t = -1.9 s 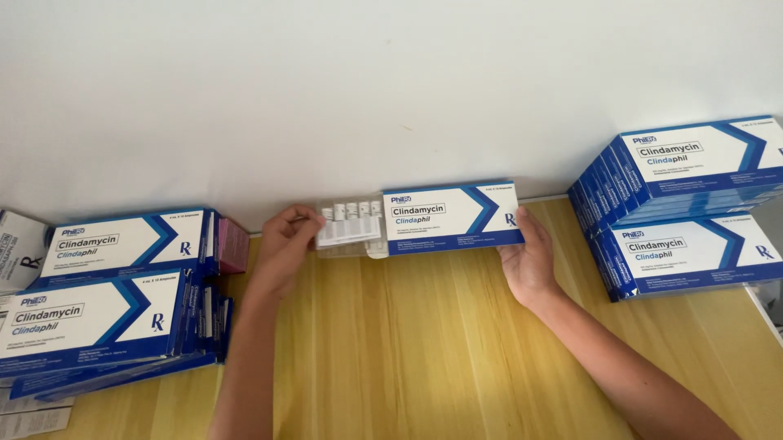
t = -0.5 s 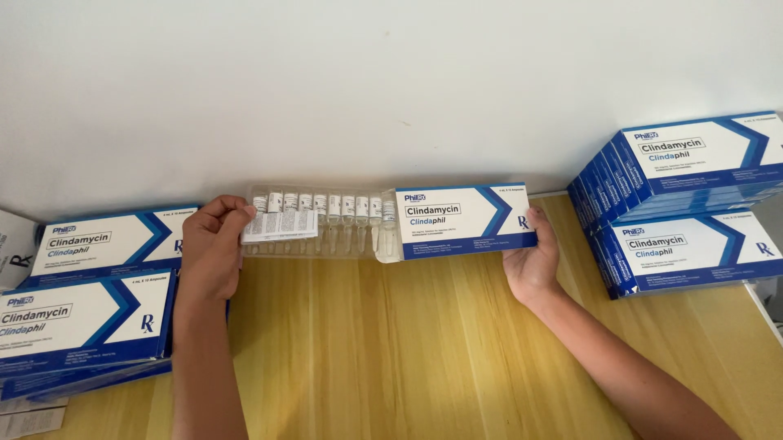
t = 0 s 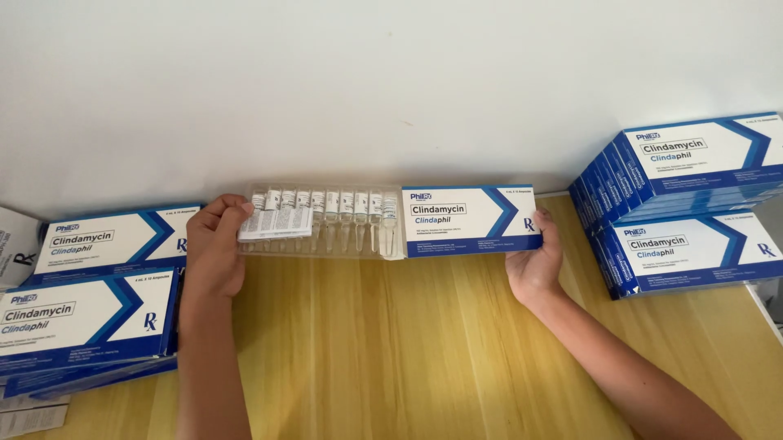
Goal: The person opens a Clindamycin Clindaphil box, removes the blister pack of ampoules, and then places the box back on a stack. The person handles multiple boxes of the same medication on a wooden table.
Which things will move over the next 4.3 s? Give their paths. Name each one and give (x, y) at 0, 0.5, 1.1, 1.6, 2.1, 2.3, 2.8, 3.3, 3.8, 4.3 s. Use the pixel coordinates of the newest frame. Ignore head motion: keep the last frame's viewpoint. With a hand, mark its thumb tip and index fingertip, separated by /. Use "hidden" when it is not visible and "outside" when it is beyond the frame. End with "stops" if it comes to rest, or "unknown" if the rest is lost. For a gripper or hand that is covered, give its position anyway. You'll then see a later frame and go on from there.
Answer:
blue and white Clindamycin box: (471, 220) (429, 246) (395, 267) stops
clear blister tray of ampoules: (318, 221) (363, 234) (420, 227) (434, 210) (457, 219) (450, 225) (403, 267) (412, 259) (409, 261) (404, 263)
folded white paper leaflet: (276, 222) (319, 231) (381, 232) (400, 232) (434, 257) (427, 269) (444, 293) (455, 228) (457, 223) (479, 228)
left hand: (247, 207)/(249, 209) (294, 212)/(290, 214) (350, 218)/(340, 206) (365, 228)/(352, 207) (400, 255)/(382, 222) (385, 257)/(385, 224) (349, 214)/(373, 206) (364, 247)/(369, 229) (366, 252)/(355, 247) (375, 274)/(352, 225)
right hand: (539, 213)/(531, 211) (491, 222)/(487, 207) (474, 253)/(463, 233) (453, 270)/(447, 239) (441, 259)/(456, 228) (439, 266)/(449, 232) (438, 283)/(417, 259) (454, 230)/(458, 210) (456, 223)/(462, 210) (483, 220)/(485, 213)

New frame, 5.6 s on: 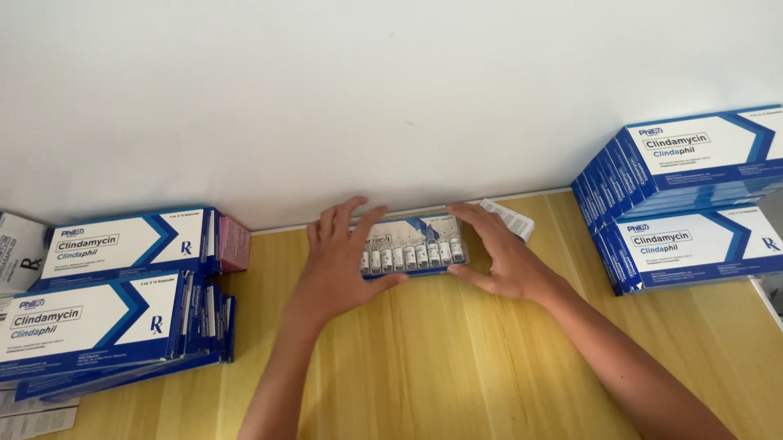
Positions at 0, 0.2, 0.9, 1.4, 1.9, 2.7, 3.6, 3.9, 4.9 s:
left hand: (406, 279)/(382, 208) (447, 286)/(435, 246) (454, 287)/(454, 260) (451, 285)/(455, 258) (451, 283)/(457, 258) (435, 282)/(437, 261) (436, 277)/(440, 262) (438, 279)/(443, 260) (444, 279)/(449, 267)
right hand: (451, 271)/(452, 207) (450, 272)/(451, 212) (456, 272)/(450, 237) (457, 271)/(452, 240) (457, 271)/(453, 239) (451, 277)/(439, 232) (451, 274)/(445, 239) (451, 274)/(439, 240) (455, 272)/(445, 241)

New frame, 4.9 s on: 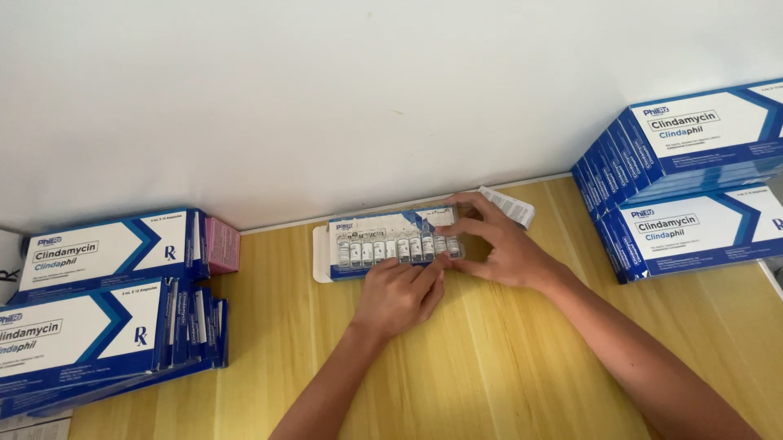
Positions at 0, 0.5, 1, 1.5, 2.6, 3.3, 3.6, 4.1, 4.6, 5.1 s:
left hand: (438, 274)/(443, 261) (436, 273)/(444, 252) (437, 278)/(448, 255) (421, 272)/(431, 261) (422, 270)/(430, 257) (423, 270)/(430, 256) (423, 270)/(430, 258) (422, 270)/(431, 259) (424, 271)/(432, 261) (416, 268)/(422, 263)
right hand: (450, 266)/(438, 235) (448, 266)/(436, 234) (451, 264)/(448, 233) (448, 264)/(449, 215) (443, 268)/(429, 239) (442, 269)/(426, 236) (441, 268)/(424, 235) (443, 269)/(425, 236) (445, 267)/(437, 210) (445, 279)/(422, 237)

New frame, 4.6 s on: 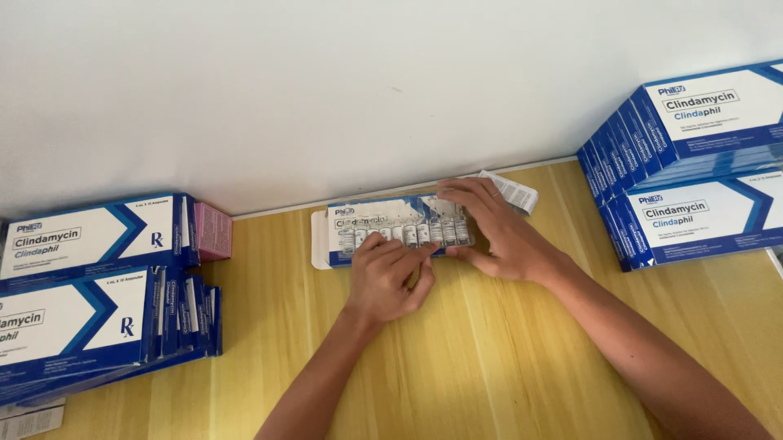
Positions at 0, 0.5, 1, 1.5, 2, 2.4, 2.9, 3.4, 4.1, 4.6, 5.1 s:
left hand: (425, 259)/(433, 249) (417, 256)/(423, 251) (419, 259)/(428, 249) (423, 261)/(431, 251) (423, 261)/(430, 251) (422, 259)/(431, 251) (423, 258)/(430, 249) (398, 246)/(411, 223) (406, 252)/(416, 219) (408, 251)/(417, 214) (410, 248)/(424, 217)
right hand: (446, 255)/(439, 196) (446, 268)/(424, 224) (441, 257)/(426, 226) (443, 259)/(433, 230) (443, 257)/(424, 225) (444, 258)/(426, 226) (443, 257)/(425, 227) (443, 258)/(424, 229) (455, 254)/(426, 247) (452, 253)/(435, 245) (452, 252)/(434, 245)

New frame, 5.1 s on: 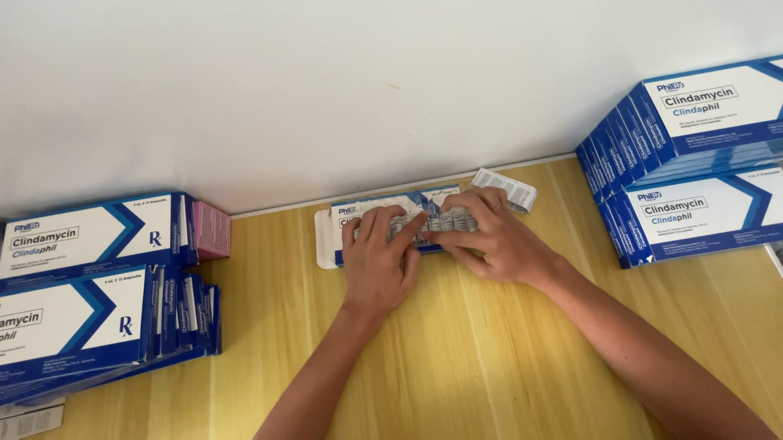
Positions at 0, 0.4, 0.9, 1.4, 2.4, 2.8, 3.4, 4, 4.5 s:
left hand: (408, 245)/(422, 214) (408, 246)/(421, 215) (408, 246)/(420, 215) (409, 246)/(421, 214) (387, 239)/(411, 217) (383, 237)/(403, 221) (375, 233)/(407, 214) (380, 237)/(411, 212) (377, 237)/(407, 217)
right hand: (450, 249)/(433, 242) (454, 249)/(432, 242) (448, 248)/(434, 211) (448, 248)/(434, 219) (437, 260)/(413, 238) (437, 258)/(416, 240) (437, 259)/(415, 239) (438, 259)/(415, 241) (437, 259)/(422, 225)

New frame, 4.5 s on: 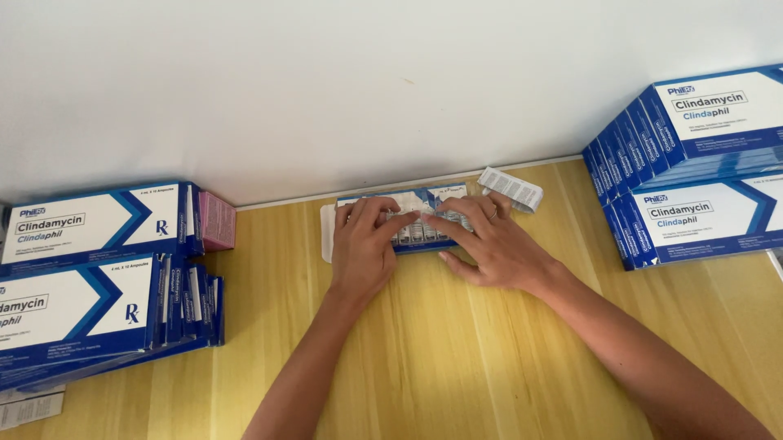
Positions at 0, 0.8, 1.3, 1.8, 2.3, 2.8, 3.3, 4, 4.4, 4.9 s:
left hand: (384, 233)/(414, 214) (387, 232)/(414, 214) (382, 218)/(398, 196) (377, 214)/(388, 200) (385, 216)/(395, 205) (399, 229)/(411, 218) (392, 243)/(416, 219) (401, 227)/(414, 216) stops
right hand: (443, 257)/(428, 222) (443, 257)/(428, 230) (445, 258)/(431, 230) (445, 258)/(430, 229) (442, 260)/(422, 233) stops

